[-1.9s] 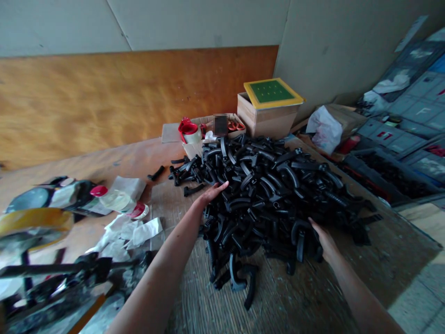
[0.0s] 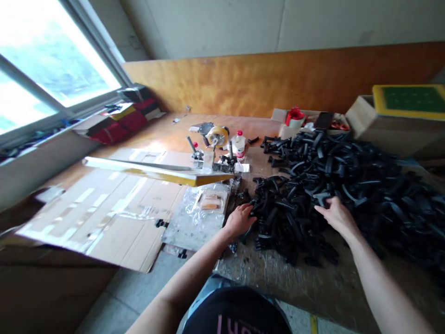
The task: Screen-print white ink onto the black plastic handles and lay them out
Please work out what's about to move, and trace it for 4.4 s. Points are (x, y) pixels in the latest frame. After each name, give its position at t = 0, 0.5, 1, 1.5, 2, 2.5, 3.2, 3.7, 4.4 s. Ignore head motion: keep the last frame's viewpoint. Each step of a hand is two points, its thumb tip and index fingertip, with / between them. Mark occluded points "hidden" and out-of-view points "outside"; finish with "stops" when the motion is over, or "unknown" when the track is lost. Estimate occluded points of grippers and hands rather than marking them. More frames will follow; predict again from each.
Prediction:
yellow-edged printing screen frame: (160, 172) (160, 172) (160, 172) (156, 171) (155, 194) (147, 194) (142, 202) (178, 214) (176, 214)
small wooden squeegee: hidden hidden hidden hidden (186, 165) (186, 165) (186, 165) (188, 176) (166, 192)
bunch of black plastic handles: (289, 218) (193, 204) stops
black plastic handle: (323, 199) (197, 199) (192, 198) (199, 199) hidden hidden hidden hidden hidden
left hand: (253, 218)/(252, 208) (173, 215)/(180, 214) (144, 197)/(155, 193) (122, 167)/(140, 172) (130, 187)/(146, 182) (127, 181)/(145, 180) (130, 189)/(146, 191) (163, 214)/(171, 206) (164, 214)/(172, 209)
right hand: (314, 204)/(322, 201) (204, 204)/(202, 202) (193, 205)/(194, 192) (187, 208)/(186, 198) (213, 208)/(214, 203) (204, 197)/(208, 192) (234, 200)/(233, 198) (204, 182)/(205, 177) (199, 199)/(196, 201)

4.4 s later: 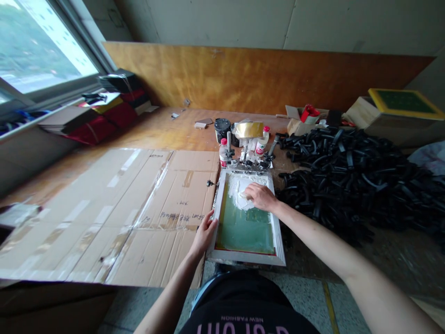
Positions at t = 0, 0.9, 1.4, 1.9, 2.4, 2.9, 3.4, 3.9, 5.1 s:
yellow-edged printing screen frame: (246, 216) (253, 190) (259, 170) (259, 170) (251, 212) (246, 215) (246, 216) (263, 176) (251, 163)
small wooden squeegee: (246, 193) (256, 159) (256, 159) (256, 159) (256, 159) (246, 196) (249, 192) (259, 160) (259, 160)
black plastic handle: hidden (249, 198) (192, 212) (187, 222) stops
black plastic handle: hidden hidden (294, 195) (261, 198) hidden hidden hidden (182, 229) (182, 229)
right hand: (252, 198)/(249, 201) (256, 202)/(255, 196) (290, 203)/(281, 202) (261, 203)/(259, 199) (274, 191)/(271, 190) (250, 197)/(248, 198) (248, 195)/(245, 192) unknown

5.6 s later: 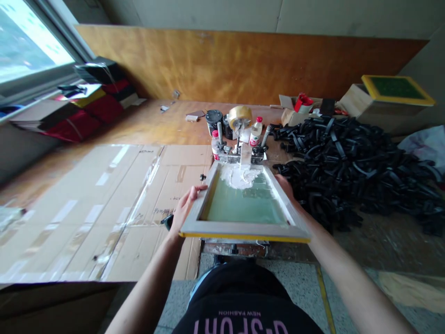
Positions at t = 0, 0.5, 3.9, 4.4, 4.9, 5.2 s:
yellow-edged printing screen frame: (243, 200) (240, 208) (240, 207) (247, 190) (243, 196) (239, 206)
small wooden squeegee: (245, 154) (237, 181) (241, 157) (241, 157) (241, 157) (239, 161)
left hand: (196, 189)/(206, 189) (211, 210)/(209, 203) (208, 208)/(209, 203) (191, 178)/(203, 178) (193, 183)/(204, 186) (209, 208)/(208, 200)

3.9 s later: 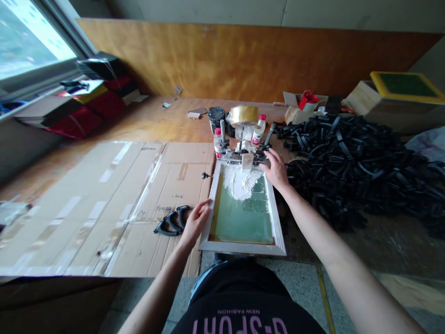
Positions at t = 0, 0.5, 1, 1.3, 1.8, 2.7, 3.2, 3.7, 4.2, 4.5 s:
yellow-edged printing screen frame: (243, 206) (247, 190) (243, 196) (241, 205) (240, 206) (260, 167) (253, 158) (253, 158) (261, 156) (249, 194)
small wooden squeegee: (247, 161) (247, 161) (247, 161) (242, 161) (239, 187) (246, 146) stops
black plastic handle: hidden hidden hidden hidden hidden (243, 189) (205, 219) (185, 223) (152, 231) (152, 231)
black plastic handle: hidden hidden hidden hidden hidden hidden hidden (294, 191) (242, 190) hidden
left hand: (210, 208)/(211, 202) (193, 177)/(206, 177) (196, 182)/(206, 185) (211, 207)/(210, 199) (212, 208)/(211, 202) (195, 160)/(207, 161) (205, 219)/(212, 223) unknown

